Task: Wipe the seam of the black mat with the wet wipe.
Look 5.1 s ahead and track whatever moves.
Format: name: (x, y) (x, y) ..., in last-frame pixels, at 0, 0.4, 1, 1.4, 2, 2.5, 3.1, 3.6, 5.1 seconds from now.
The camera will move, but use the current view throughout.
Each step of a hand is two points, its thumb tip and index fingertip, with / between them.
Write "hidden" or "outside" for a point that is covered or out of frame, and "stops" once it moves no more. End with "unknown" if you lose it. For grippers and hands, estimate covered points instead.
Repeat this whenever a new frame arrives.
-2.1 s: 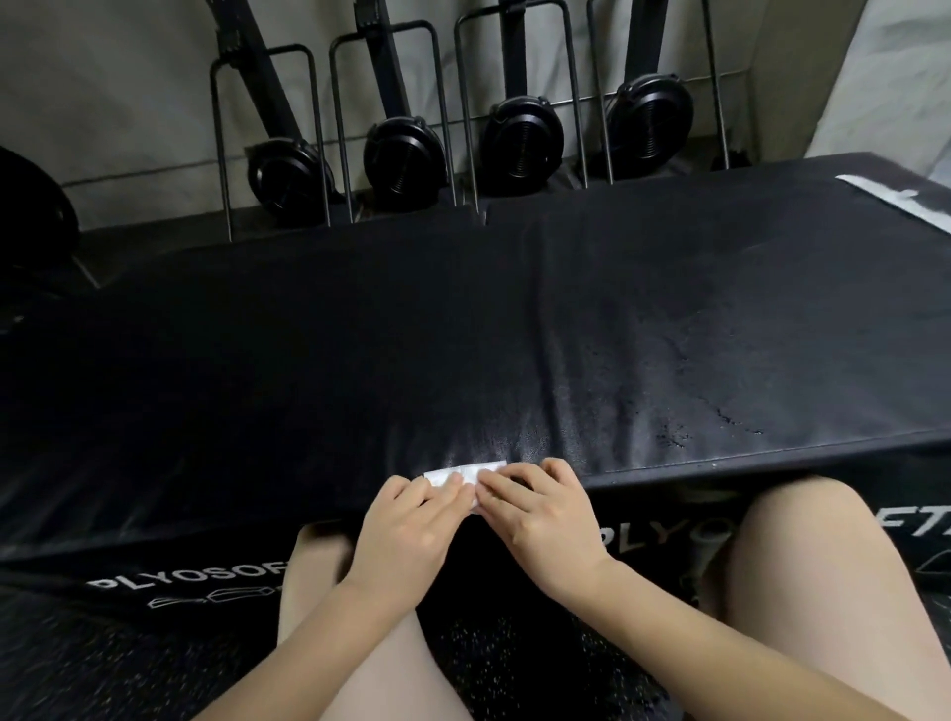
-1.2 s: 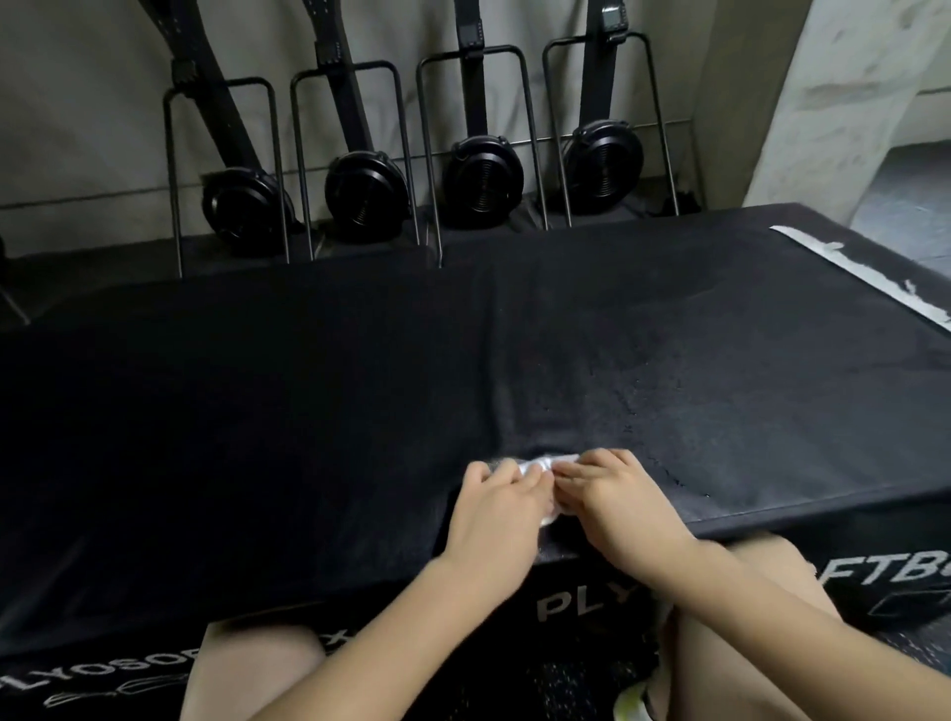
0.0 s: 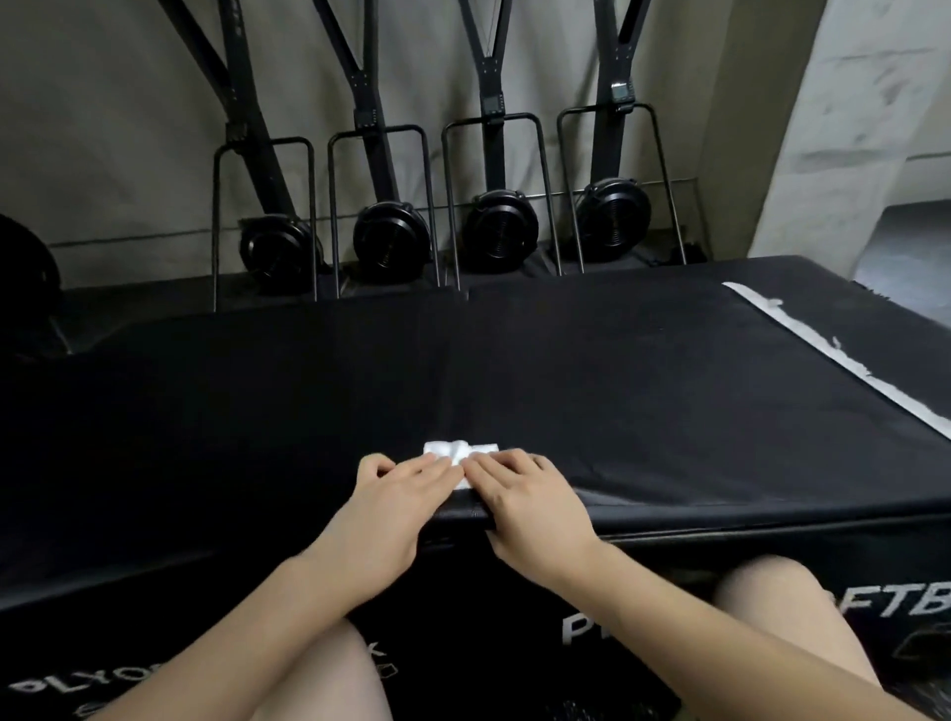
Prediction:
white wet wipe: (461, 458) (476, 544) (472, 524) (456, 434) (458, 430) (459, 406) (457, 343) (461, 370) (457, 311)
black mat with white edge strip: (416, 413) (420, 450) (440, 450) stops
left hand: (402, 516)/(467, 473) (474, 590)/(477, 572) (445, 557)/(450, 567) (435, 444)/(445, 441) (441, 454)/(451, 447) (453, 422)/(453, 423) (450, 348)/(456, 347) (455, 363)/(459, 365) (450, 314)/(454, 323)
right hand: (493, 524)/(468, 477) (487, 581)/(488, 549) (482, 534)/(483, 532) (460, 439)/(467, 449) (465, 436)/(463, 440) (468, 412)/(469, 419) (461, 349)/(466, 358) (469, 375)/(468, 380) (463, 316)/(476, 324)

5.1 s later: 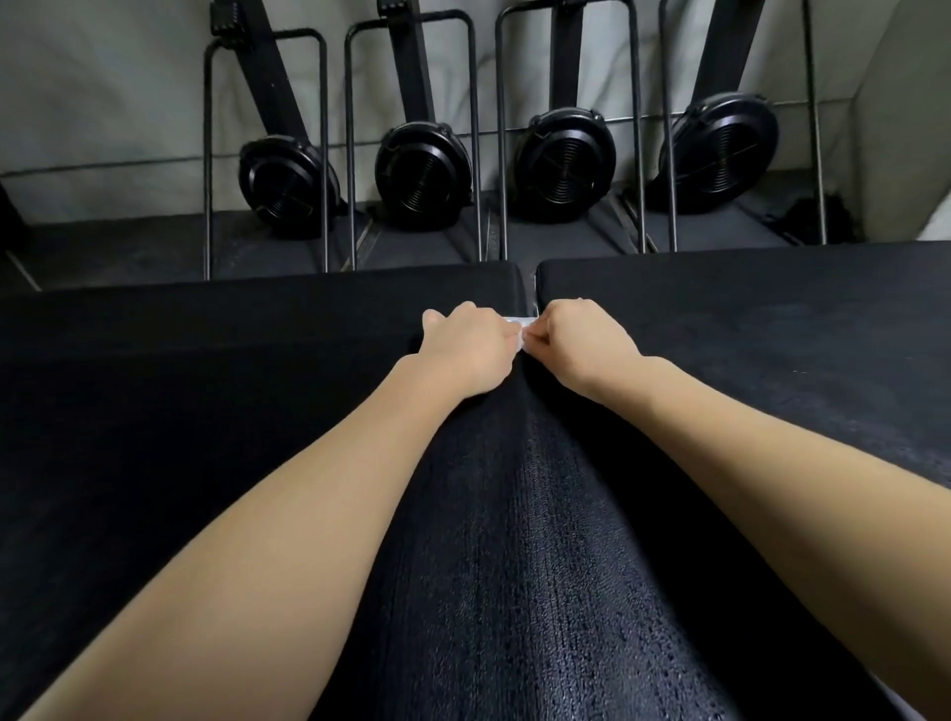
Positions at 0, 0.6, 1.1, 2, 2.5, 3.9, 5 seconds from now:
white wet wipe: (522, 327) (575, 322) (643, 503) (695, 686) (653, 564) outside hidden
left hand: (506, 333)/(511, 346) (570, 328)/(577, 338) (649, 518)/(617, 530) outside (664, 599)/(643, 568) outside unknown
right hand: (533, 335)/(560, 359) (589, 332)/(607, 353) (661, 521)/(650, 520) outside/(721, 720) (676, 590)/(671, 597) outside unknown

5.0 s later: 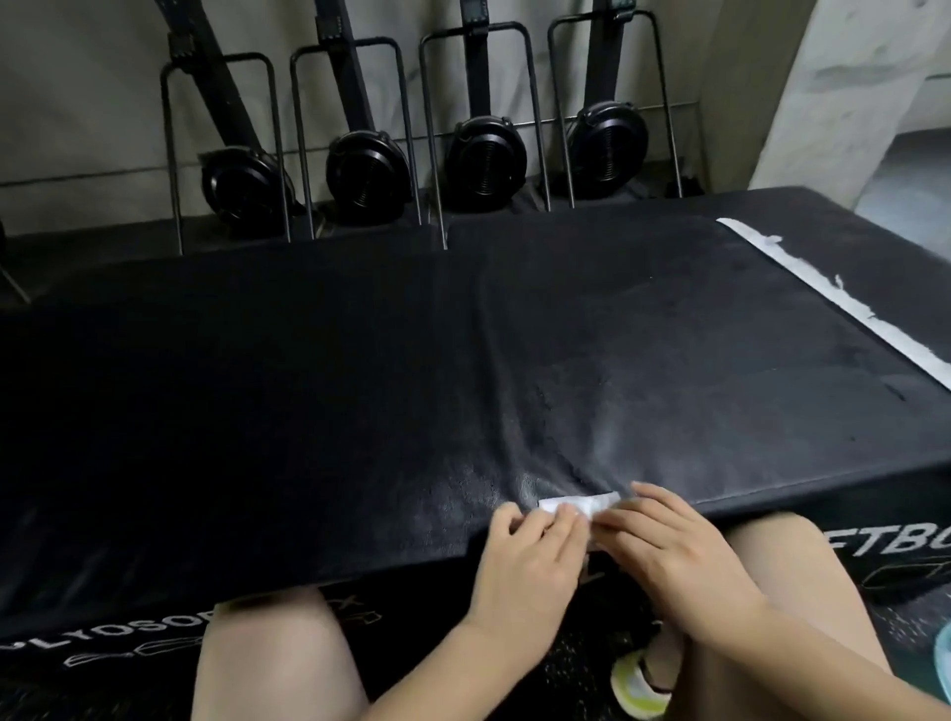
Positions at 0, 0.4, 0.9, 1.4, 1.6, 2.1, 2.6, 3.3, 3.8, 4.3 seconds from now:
white wet wipe: (581, 508) (547, 426) (568, 463) (515, 320) (519, 327) (550, 438) (539, 405) (469, 491) (489, 442) (499, 536)
black mat with white edge strip: (401, 387) (401, 387) (401, 387) (401, 387) (401, 387) (408, 395) (378, 380) (342, 414) (361, 409) (361, 409)
left hand: (569, 537)/(581, 522) (546, 455)/(547, 437) (560, 487)/(567, 465) (511, 331)/(511, 318) (511, 345)/(514, 339) (573, 571)/(537, 433) (501, 493)/(528, 427) (466, 609)/(463, 518) (475, 471)/(480, 464) (495, 569)/(496, 552)
right hand: (609, 534)/(598, 533) (569, 444)/(557, 447) (581, 481)/(573, 477) (524, 331)/(517, 337) (526, 332)/(528, 351) (571, 555)/(560, 443) (589, 474)/(552, 427) (488, 589)/(480, 525) (497, 451)/(505, 452) (510, 549)/(512, 547)

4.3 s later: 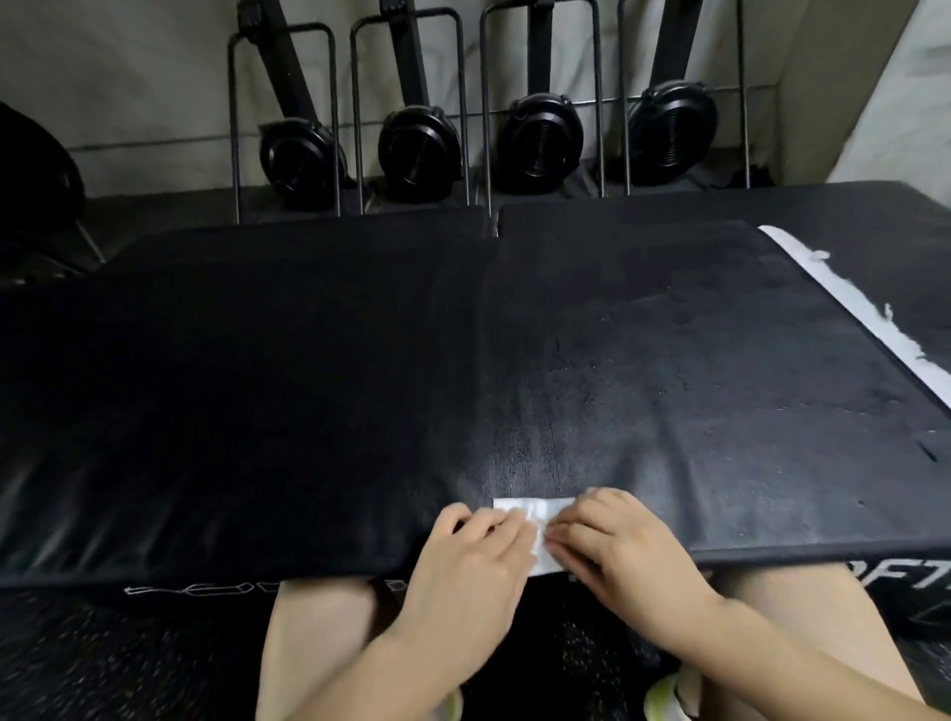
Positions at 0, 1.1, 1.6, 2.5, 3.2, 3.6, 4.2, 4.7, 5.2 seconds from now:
white wet wipe: (536, 526) (479, 558) (509, 555) (526, 401) (550, 421) (542, 472) (535, 430) (525, 378) (505, 293)
left hand: (531, 559)/(533, 542) (461, 576)/(474, 558) (501, 565)/(514, 557) (520, 397)/(503, 371) (532, 410)/(534, 386) (513, 430)/(515, 442) (526, 455)/(533, 448) (515, 370)/(516, 385) (484, 302)/(499, 303)
right hand: (547, 540)/(549, 539) (502, 569)/(499, 570) (529, 577)/(525, 569) (553, 395)/(544, 389) (564, 414)/(565, 398) (548, 433)/(558, 445) (552, 455)/(542, 450) (533, 390)/(531, 389) (511, 294)/(507, 301)

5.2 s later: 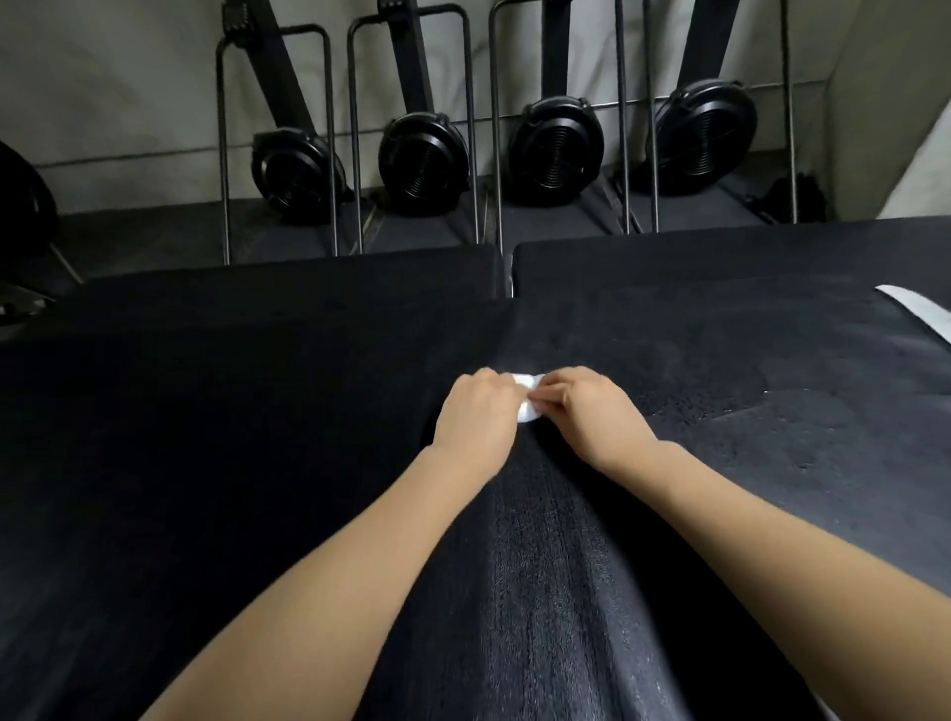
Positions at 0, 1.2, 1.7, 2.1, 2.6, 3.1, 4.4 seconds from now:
white wet wipe: (526, 395) (533, 306) (560, 309) (567, 306) (568, 363) (617, 497) (655, 610)
left hand: (496, 410)/(517, 410) (519, 303)/(529, 315) (539, 313)/(578, 290) (540, 315)/(565, 311) (536, 362)/(567, 362) (560, 575)/(584, 569) (621, 645)/(649, 619)
right hand: (534, 399)/(528, 403) (539, 312)/(540, 323) (564, 323)/(575, 336) (575, 320)/(588, 333) (576, 369)/(579, 378) (630, 522)/(627, 525) (674, 636)/(669, 641)

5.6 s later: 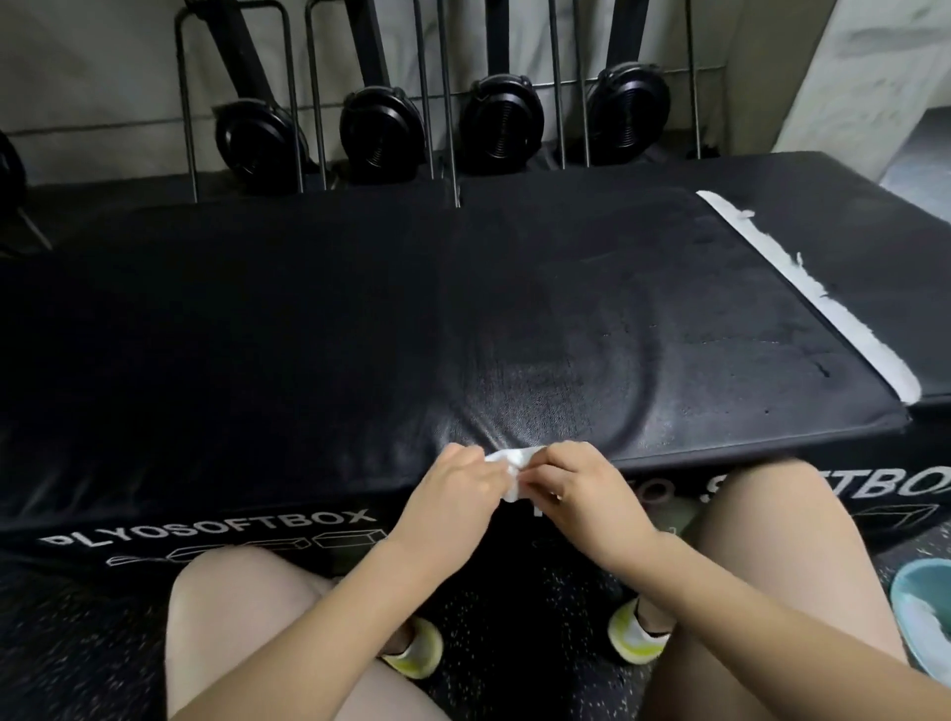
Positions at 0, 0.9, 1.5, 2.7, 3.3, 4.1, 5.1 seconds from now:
white wet wipe: (514, 467) (623, 459) (600, 390) (593, 362) (565, 297) (544, 245) (529, 226)
left hand: (500, 491)/(504, 504) (608, 463)/(603, 482) (600, 396)/(594, 402) (582, 377)/(585, 382) (558, 306)/(567, 301) (539, 243)/(544, 254) (524, 228)/(520, 242)
right hand: (518, 485)/(523, 484) (638, 481)/(634, 486) (618, 406)/(611, 405) (608, 378)/(610, 374) (575, 309)/(581, 312) (552, 250)/(553, 258) (537, 232)/(539, 241)

